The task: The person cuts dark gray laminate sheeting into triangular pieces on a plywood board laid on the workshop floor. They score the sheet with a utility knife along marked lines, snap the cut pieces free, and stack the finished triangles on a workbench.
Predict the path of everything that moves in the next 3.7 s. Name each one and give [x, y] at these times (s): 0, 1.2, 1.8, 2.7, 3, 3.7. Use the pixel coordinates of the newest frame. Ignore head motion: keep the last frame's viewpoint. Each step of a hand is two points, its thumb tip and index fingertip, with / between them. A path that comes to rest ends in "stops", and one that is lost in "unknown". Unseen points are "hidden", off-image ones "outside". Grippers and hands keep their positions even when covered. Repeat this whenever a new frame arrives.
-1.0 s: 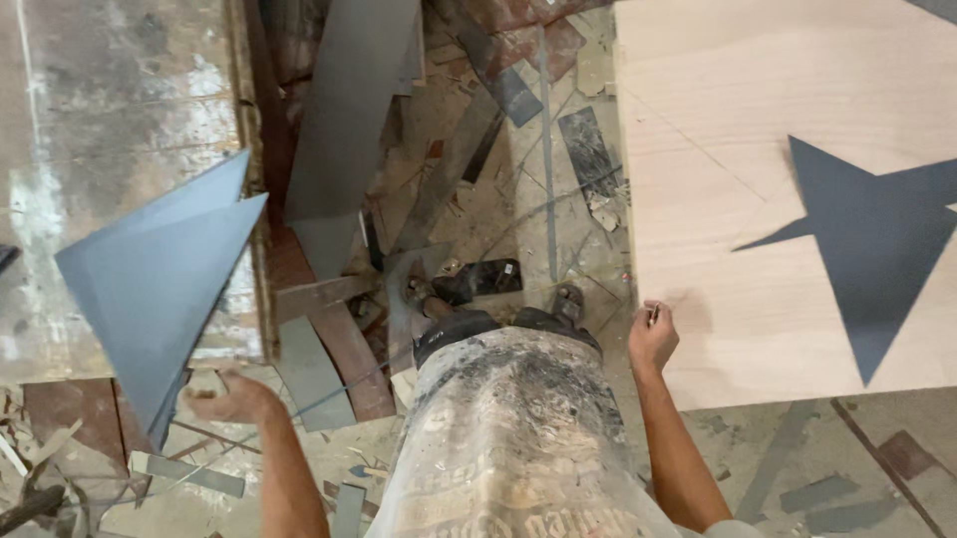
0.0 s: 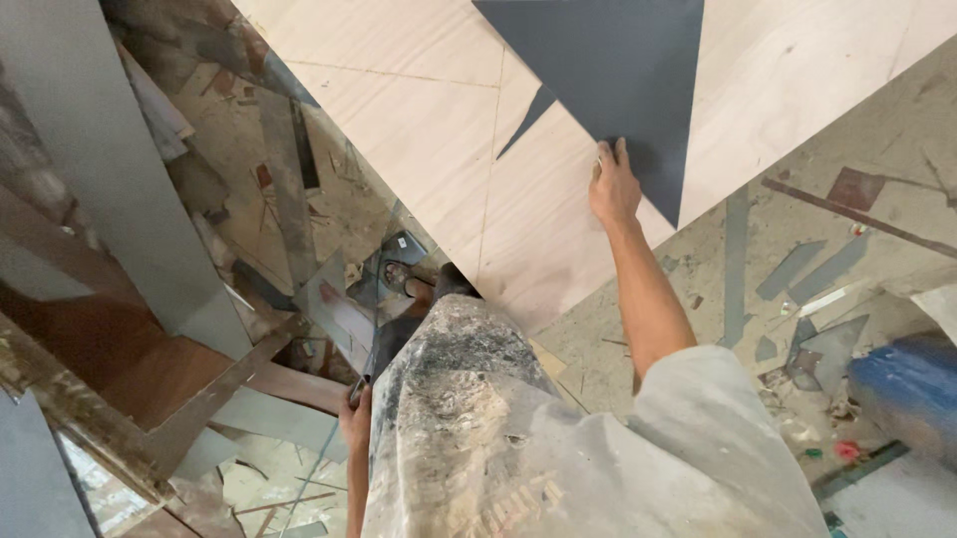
dark gray laminate triangle: [621, 75] [215, 194] [42, 520] outside outside outside
red utility knife: hidden [412, 268] [164, 365] [113, 333] [15, 319] outside
left hand: [366, 378]/[354, 375] [361, 350]/[348, 351] outside [214, 532]/outside [195, 534]/outside [211, 522]/outside
right hand: [598, 165]/[603, 143] [409, 223]/[384, 188] [166, 355]/[175, 350] [80, 329]/[89, 319] [34, 315]/[23, 298] [44, 381]/[11, 363]

